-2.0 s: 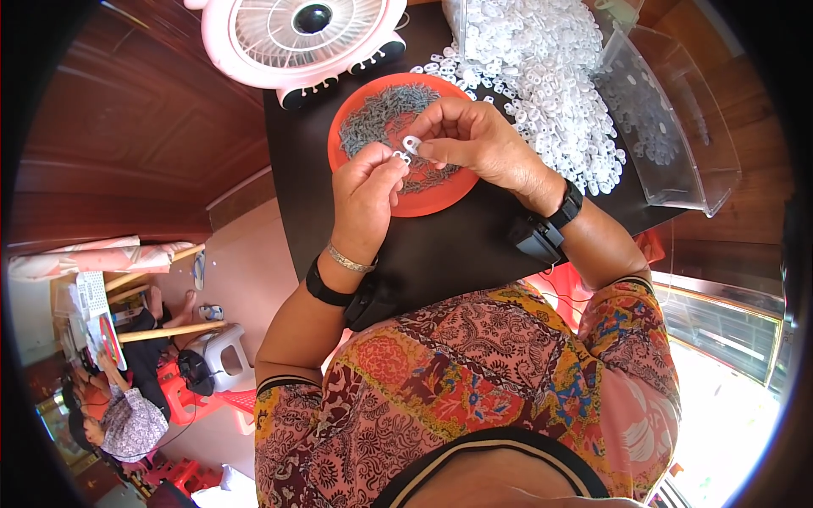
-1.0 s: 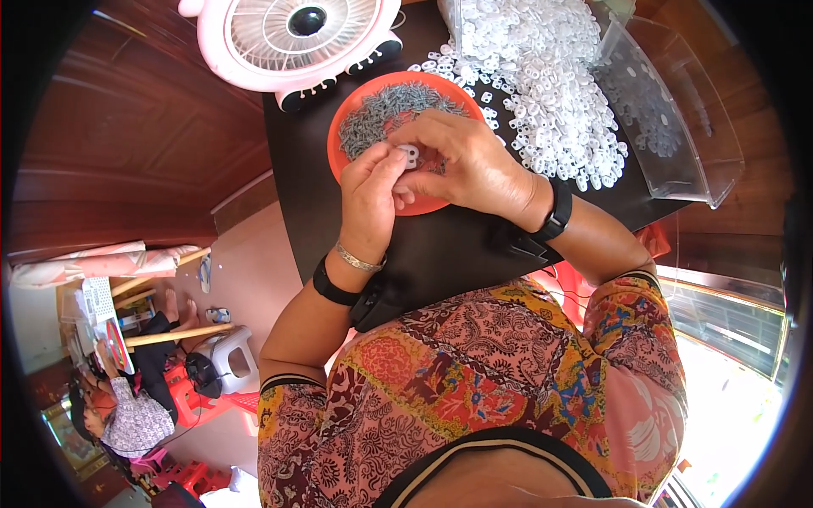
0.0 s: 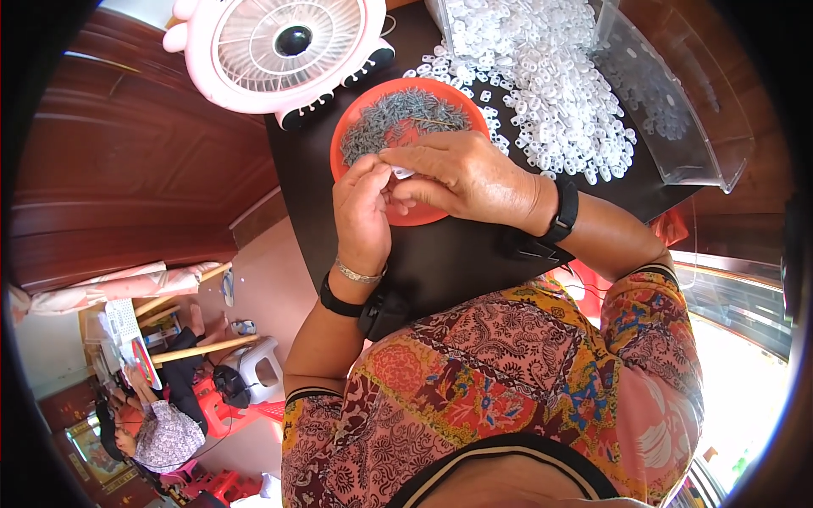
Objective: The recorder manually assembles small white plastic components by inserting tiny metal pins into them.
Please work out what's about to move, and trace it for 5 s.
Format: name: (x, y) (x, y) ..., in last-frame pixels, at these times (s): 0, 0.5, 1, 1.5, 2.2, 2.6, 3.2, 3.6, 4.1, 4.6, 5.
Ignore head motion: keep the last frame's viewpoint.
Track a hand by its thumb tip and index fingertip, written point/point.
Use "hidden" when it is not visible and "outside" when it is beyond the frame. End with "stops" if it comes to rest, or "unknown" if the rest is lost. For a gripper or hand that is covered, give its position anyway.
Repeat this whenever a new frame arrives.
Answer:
small white plastic piece: hidden hidden hidden hidden hidden (453, 109) (383, 154) (376, 152) (372, 150) (381, 154) (389, 157)
left hand: (377, 165)/(403, 166) (392, 168)/(402, 180) (397, 168)/(411, 181) (368, 168)/(386, 175) (382, 160)/(400, 171) (389, 161)/(403, 168) (382, 157)/(391, 165) (375, 153)/(383, 159) (371, 152)/(380, 161) unknown
right hand: (408, 189)/(391, 160) (413, 185)/(399, 159) (415, 185)/(412, 170) (570, 23)/(575, 1) (488, 94)/(484, 88) (464, 106)/(469, 105) (410, 162)/(410, 156) (424, 177)/(424, 168) (427, 162)/(419, 153) (411, 172)/(410, 162) (397, 137)/(395, 143)

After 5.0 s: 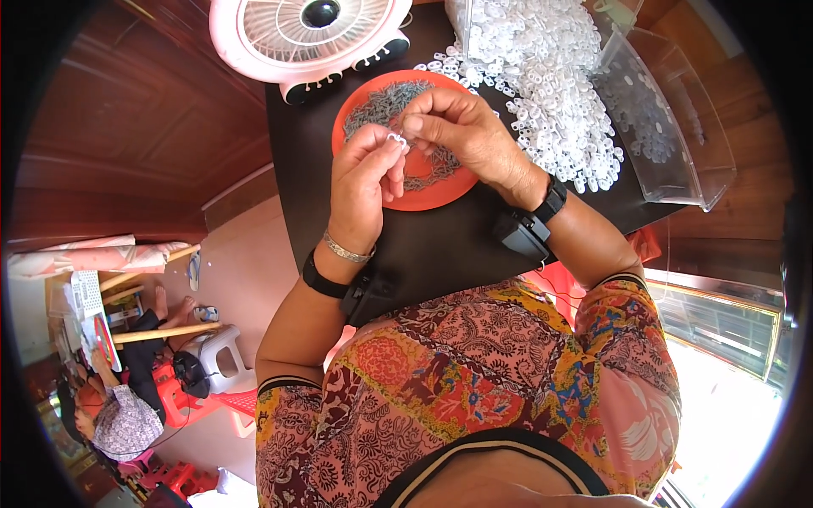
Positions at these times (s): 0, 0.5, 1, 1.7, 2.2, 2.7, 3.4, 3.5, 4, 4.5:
tiny metal pin: (401, 131) (406, 139) (407, 140) (403, 148) hidden hidden hidden hidden hidden hidden
white oval plastic piece: hidden hidden hidden hidden hidden (513, 106) (404, 127) (404, 127) (401, 133) (398, 142)
left hand: (391, 139)/(400, 153) (399, 147)/(403, 161) (400, 149)/(403, 163) (403, 155)/(408, 167) (384, 139)/(392, 152) (390, 140)/(395, 153) (387, 137)/(396, 148) (388, 138)/(395, 149) (396, 144)/(401, 157) (385, 137)/(400, 151)
right hand: (410, 121)/(406, 128) (417, 136)/(419, 139) (422, 139)/(427, 138) (417, 150)/(419, 145) (510, 82)/(510, 78) (520, 107)/(519, 102) (415, 130)/(397, 122) (415, 129)/(397, 121) (415, 138)/(400, 127) (407, 160)/(393, 127)

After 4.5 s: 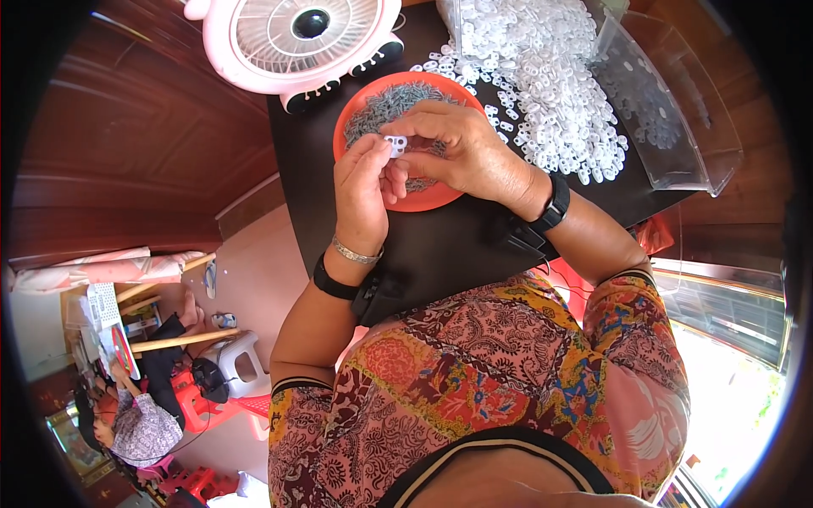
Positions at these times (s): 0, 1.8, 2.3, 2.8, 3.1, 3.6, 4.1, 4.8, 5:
small white plastic piece: hidden hidden hidden (410, 149) (404, 146) (387, 141) (389, 140) (410, 148) (405, 147)
left hand: (383, 141)/(400, 153) (378, 143)/(400, 150) (390, 144)/(411, 155) (396, 141)/(411, 158) (391, 145)/(408, 151) (382, 141)/(388, 151) (385, 139)/(391, 152) (400, 148)/(412, 151) (396, 148)/(408, 151)
right hand: (407, 162)/(390, 131) (537, 76)/(534, 66) (501, 92)/(501, 87) (423, 158)/(414, 147) (418, 156)/(402, 144) (435, 156)/(431, 150) (431, 147)/(432, 140) (411, 136)/(411, 142) (410, 140)/(408, 144)

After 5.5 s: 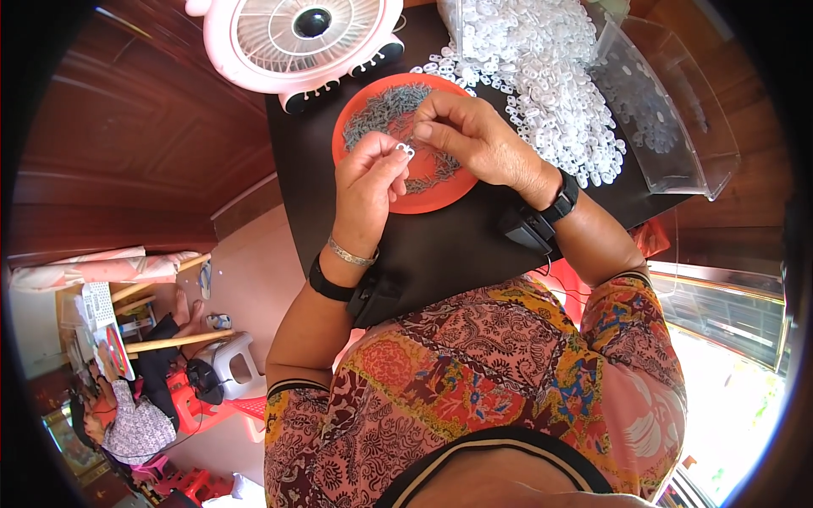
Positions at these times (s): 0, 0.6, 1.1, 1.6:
right hand: (419, 132)/(422, 136) (419, 144)/(428, 145) stops

